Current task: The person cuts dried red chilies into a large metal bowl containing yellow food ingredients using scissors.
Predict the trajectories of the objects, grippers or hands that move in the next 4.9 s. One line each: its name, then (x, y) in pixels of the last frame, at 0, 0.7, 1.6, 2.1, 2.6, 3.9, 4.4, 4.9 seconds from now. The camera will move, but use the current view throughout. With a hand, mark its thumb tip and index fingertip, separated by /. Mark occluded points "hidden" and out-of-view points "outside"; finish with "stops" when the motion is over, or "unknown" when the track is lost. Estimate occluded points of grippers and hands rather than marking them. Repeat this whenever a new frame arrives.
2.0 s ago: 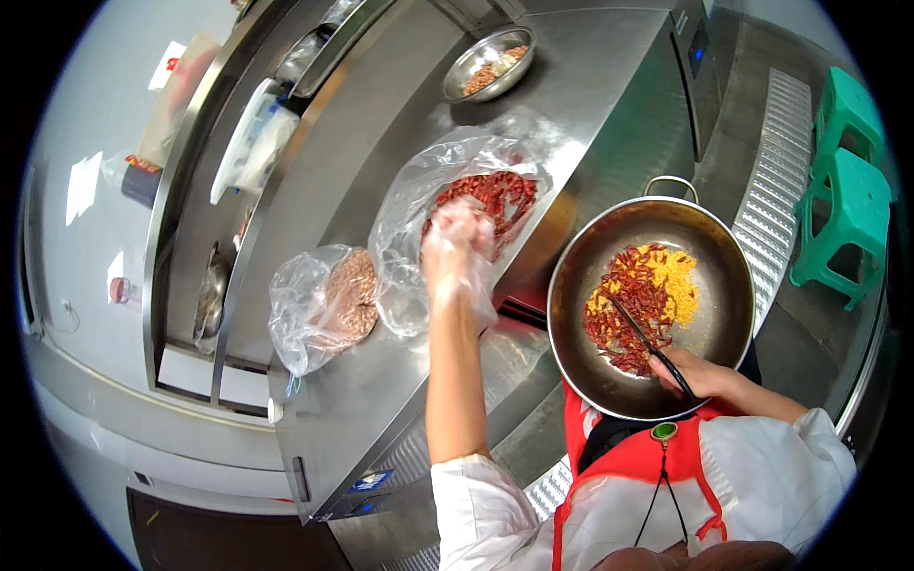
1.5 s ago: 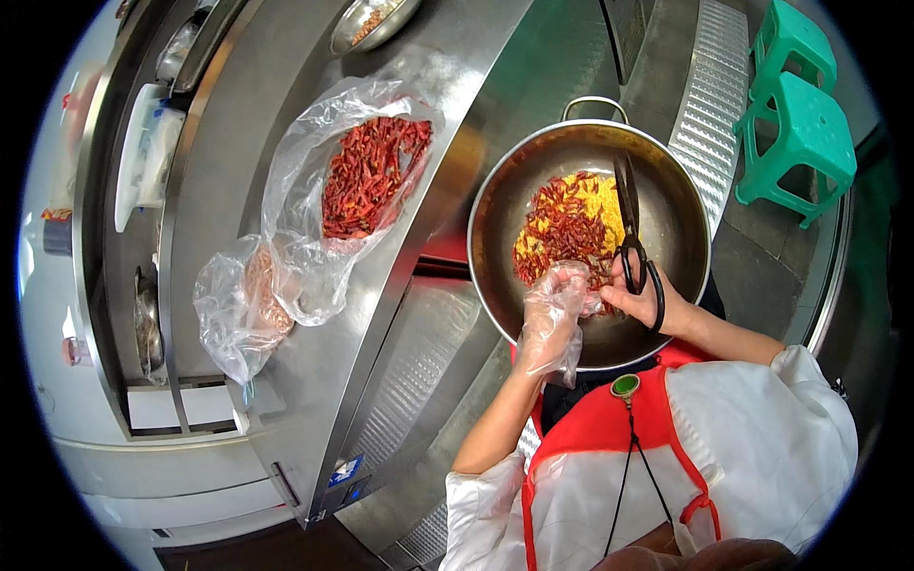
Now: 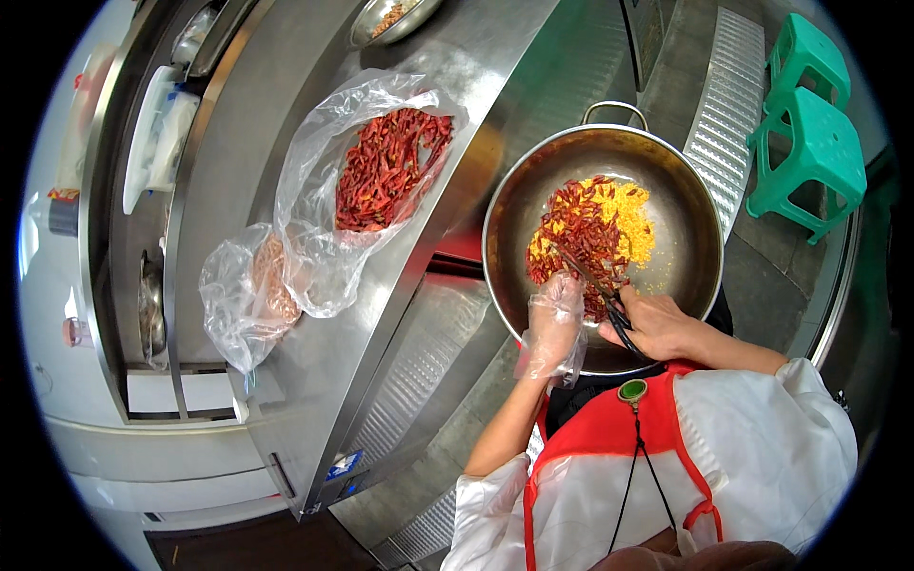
left hand: (575, 281)/(580, 294) (571, 285)/(571, 294) (571, 289)/(567, 302) (567, 279)/(574, 292) (572, 281)/(574, 291) (575, 285)/(574, 292) (571, 280)/(566, 284) (377, 177)/(374, 172)
right hand: (598, 334)/(629, 309) (599, 336)/(633, 312) (605, 329)/(635, 320) (599, 332)/(635, 311) (604, 327)/(632, 317) (599, 331)/(631, 312) (610, 314)/(636, 308) (603, 324)/(630, 312)

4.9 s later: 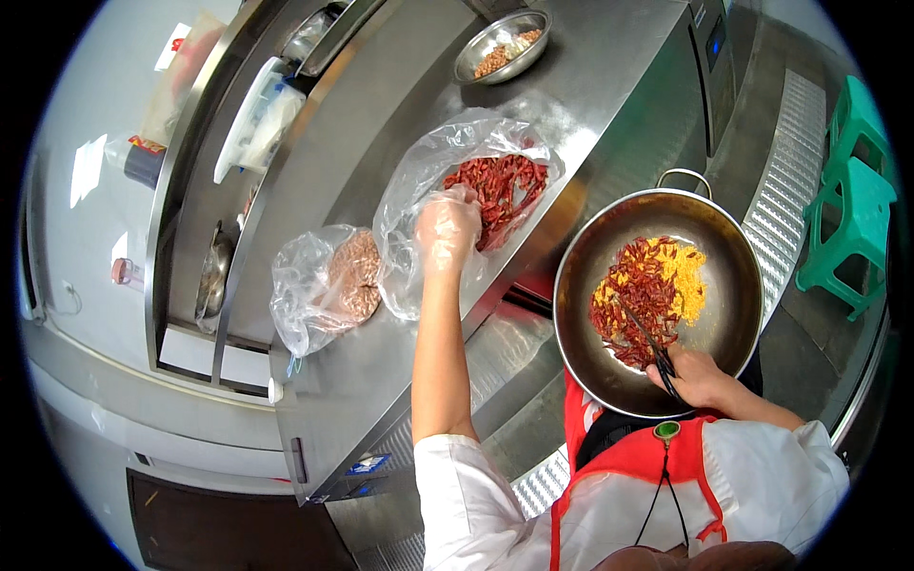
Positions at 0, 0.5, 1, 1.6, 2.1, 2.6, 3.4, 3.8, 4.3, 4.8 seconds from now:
handful of dried red chilies: hidden (440, 201) (495, 237) (623, 309) (630, 316) (632, 316) (623, 318) (624, 317) (618, 317) (614, 320)
left hand: (472, 205)/(469, 200) (443, 179)/(436, 191) (501, 224)/(512, 228) (625, 316)/(627, 328) (638, 323)/(635, 330) (639, 323)/(632, 333) (632, 324)/(630, 328) (633, 325)/(632, 327) (624, 320)/(626, 327) (620, 330)/(615, 338)

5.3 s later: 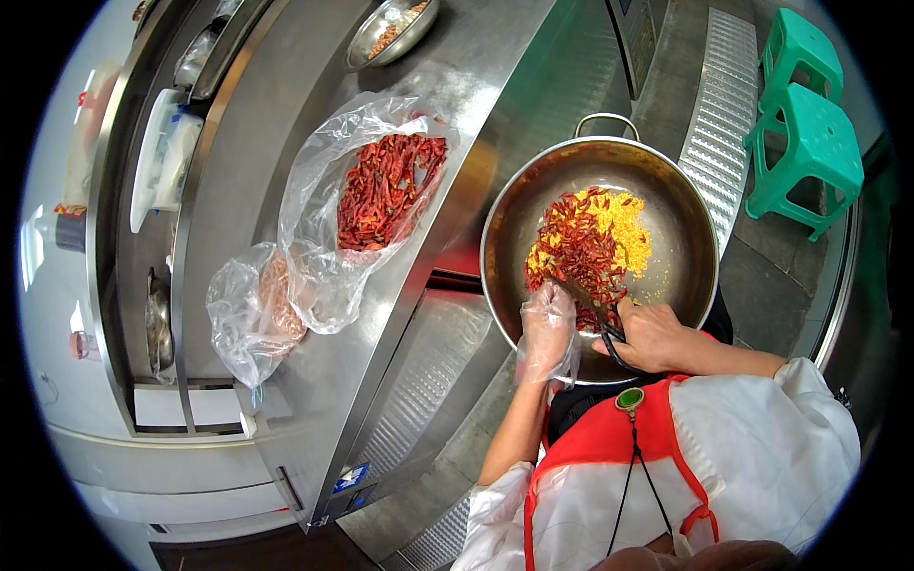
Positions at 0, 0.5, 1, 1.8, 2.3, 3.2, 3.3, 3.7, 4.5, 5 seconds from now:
handful of dried red chilies: hidden hidden hidden hidden (338, 209) (566, 293) (569, 296) (581, 300) stops
left hand: (565, 293)/(564, 307) (571, 289)/(571, 303) (570, 292)/(568, 304) (375, 189)/(372, 193) (340, 187)/(340, 190) (556, 279)/(569, 293) (561, 282)/(574, 297) (578, 296)/(587, 311) stops

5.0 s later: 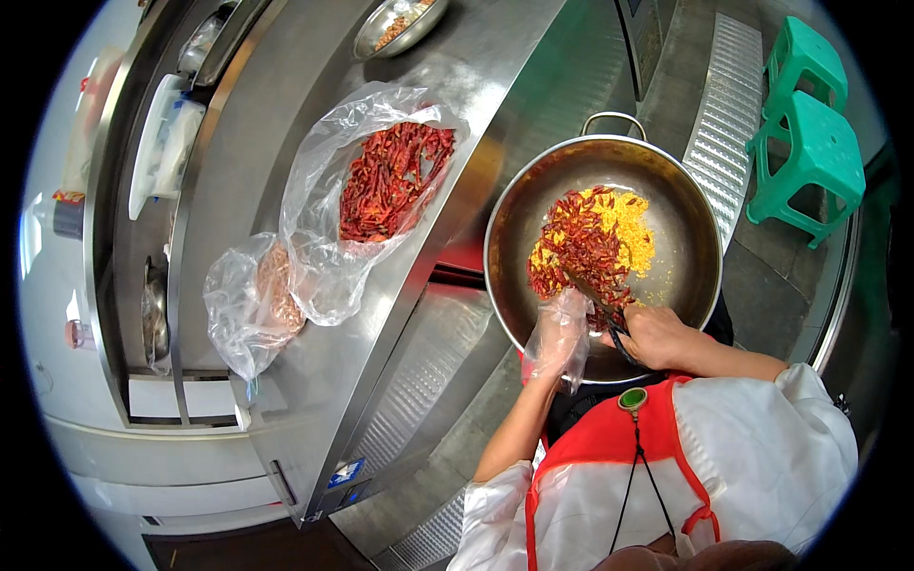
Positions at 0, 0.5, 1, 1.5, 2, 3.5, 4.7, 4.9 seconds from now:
black scissors: (604, 310) (604, 312) (602, 313) (607, 309) (623, 286) (616, 292) (603, 304) (602, 308)
handful of dried red chilies: (580, 297) (573, 296) (575, 297) (568, 293) (511, 291) (547, 267) (565, 284) (565, 285)
left hand: (577, 294)/(583, 310) (569, 294)/(577, 304) (578, 298)/(582, 307) (566, 289)/(575, 303) (528, 283)/(530, 289) (561, 265)/(558, 273) (571, 280)/(574, 296) (570, 283)/(572, 296)
right hand: (603, 340)/(636, 330) (599, 346)/(637, 320) (601, 344)/(634, 324) (601, 342)/(637, 318) (612, 306)/(641, 306) (610, 312)/(635, 311) (602, 340)/(636, 313) (601, 343)/(635, 315)

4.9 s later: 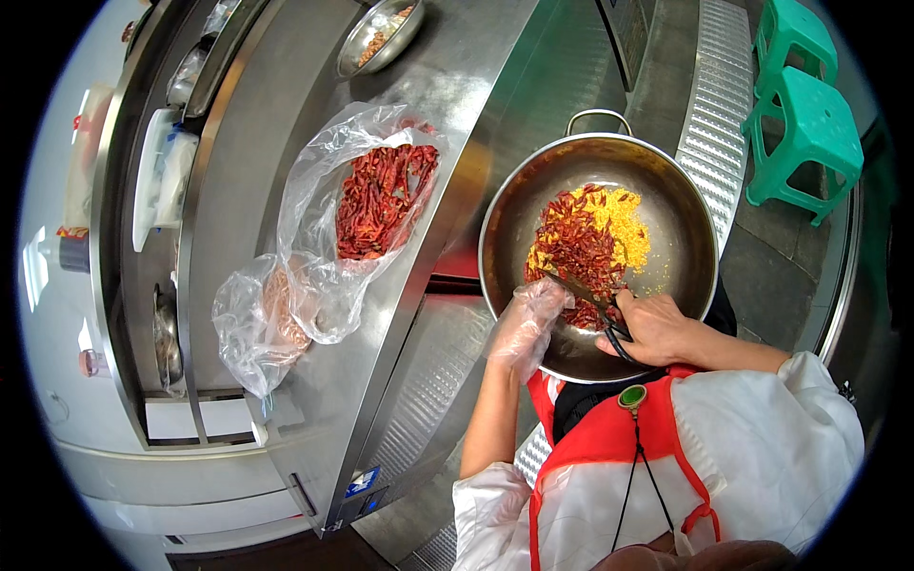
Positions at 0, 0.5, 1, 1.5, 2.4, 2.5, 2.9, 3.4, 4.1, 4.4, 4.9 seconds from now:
handful of dried red chilies: hidden hidden hidden hidden hidden hidden hidden (340, 208) (349, 204) (403, 221) (540, 270)
left hand: (563, 286)/(566, 299) (570, 286)/(578, 285) (571, 288)/(575, 295) (577, 288)/(582, 293) (361, 245)/(360, 239) (351, 234)/(351, 228) (377, 185)/(369, 187) (335, 191)/(337, 185) (339, 179)/(348, 180) (397, 206)/(407, 198) (535, 258)/(535, 250)

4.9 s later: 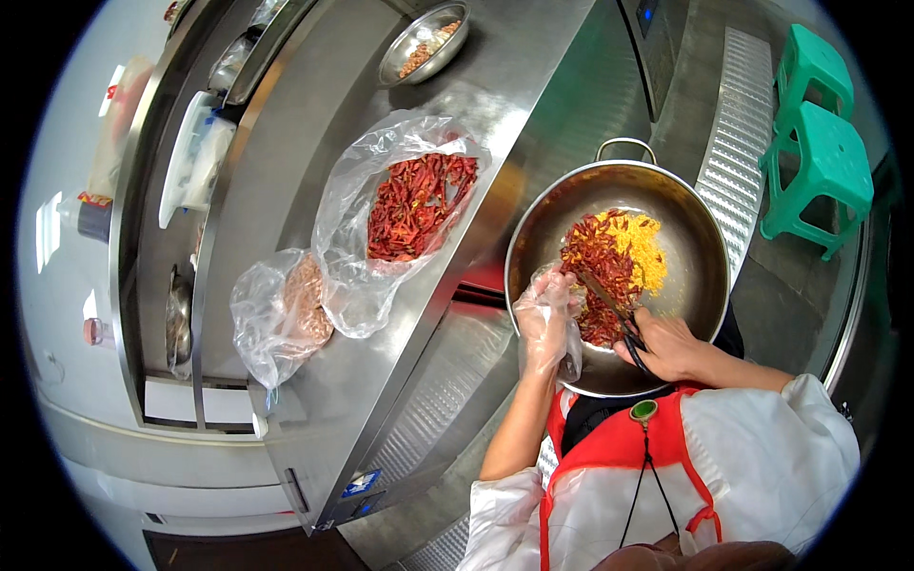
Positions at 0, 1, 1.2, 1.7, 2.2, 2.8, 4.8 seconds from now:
handful of dried red chilies: (563, 285) (592, 316) (594, 318) (584, 316) (596, 322) (592, 321) hidden
left hand: (560, 274)/(560, 267) (589, 304)/(591, 308) (592, 305)/(593, 310) (583, 304)/(582, 304) (595, 312)/(591, 312) (592, 312)/(592, 312) (429, 196)/(420, 190)

